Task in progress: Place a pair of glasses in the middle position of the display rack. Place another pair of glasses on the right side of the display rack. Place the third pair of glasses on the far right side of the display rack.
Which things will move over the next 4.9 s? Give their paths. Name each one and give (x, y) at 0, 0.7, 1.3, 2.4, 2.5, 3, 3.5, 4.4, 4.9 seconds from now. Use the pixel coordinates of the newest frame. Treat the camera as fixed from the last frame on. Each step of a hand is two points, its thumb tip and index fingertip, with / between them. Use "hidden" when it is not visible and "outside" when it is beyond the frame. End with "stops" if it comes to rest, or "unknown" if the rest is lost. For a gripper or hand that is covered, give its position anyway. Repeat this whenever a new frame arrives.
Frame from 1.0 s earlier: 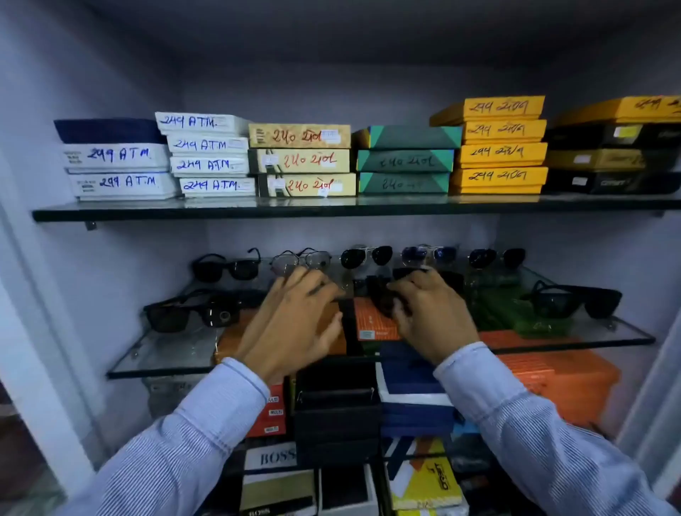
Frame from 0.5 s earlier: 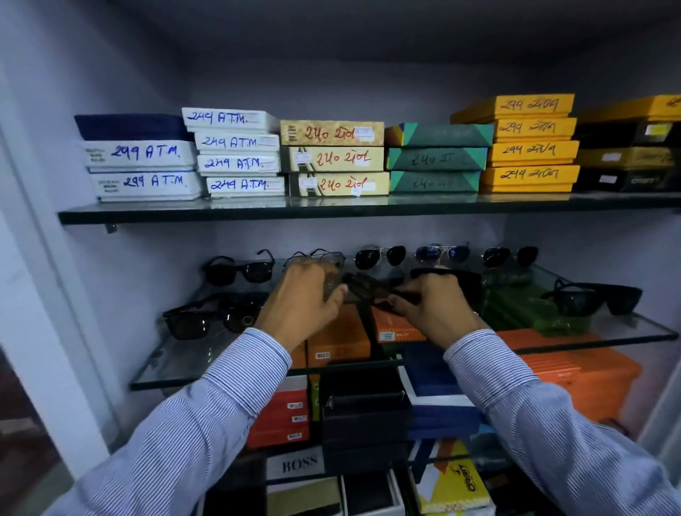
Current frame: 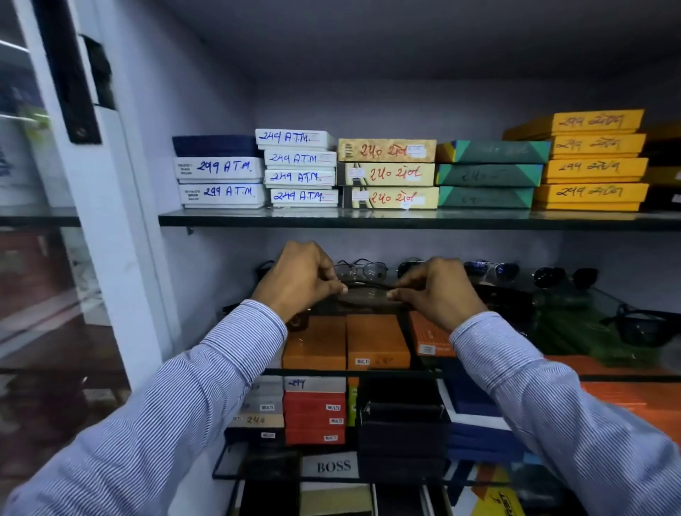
brown-tinted sunglasses: (367, 297) (363, 308) (358, 321) hidden hidden hidden hidden (326, 317) (326, 317)
brown-lens sunglasses: hidden hidden hidden (453, 296) (446, 301) (428, 319) (434, 323) (443, 321) (443, 321)
black sunglasses: (502, 304) (502, 304) (502, 304) hidden hidden hidden hidden (507, 274) (549, 288)
left hand: (347, 289)/(335, 287) (328, 286)/(330, 282) (344, 296)/(338, 289) (454, 286)/(447, 285) (439, 283)/(433, 281) (416, 296)/(409, 289) (428, 303)/(415, 296) (494, 258)/(486, 258) (533, 278)/(518, 278)
right hand: (388, 293)/(392, 285) (402, 288)/(401, 288) (407, 291)/(412, 297) (502, 279)/(498, 273) (501, 284)/(499, 274) (480, 295)/(477, 295) (483, 297)/(483, 300) (544, 287)/(537, 278) (586, 300)/(583, 280)

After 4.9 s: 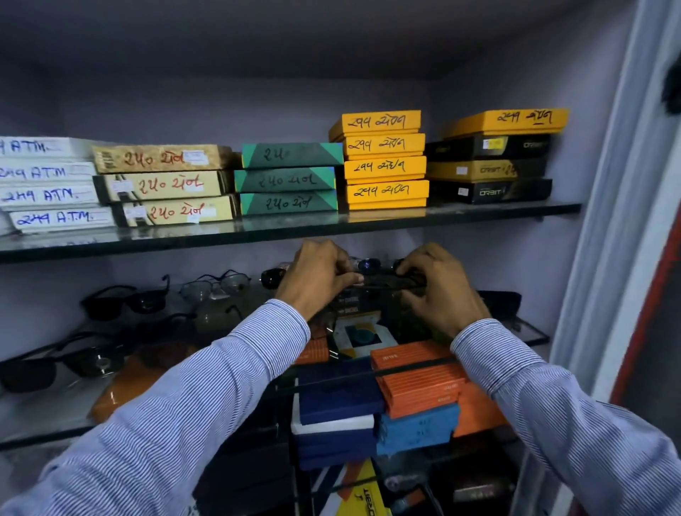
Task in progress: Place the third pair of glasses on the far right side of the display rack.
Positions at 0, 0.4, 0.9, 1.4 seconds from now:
black sunglasses: (383, 283) (387, 275) (386, 301) (391, 317)
left hand: (360, 277)/(349, 278) (367, 263)/(357, 270) (348, 289)/(346, 282) (357, 303)/(345, 296)
right hand: (404, 293)/(400, 274) (408, 272)/(406, 265) (425, 274)/(422, 274) (418, 290)/(421, 290)

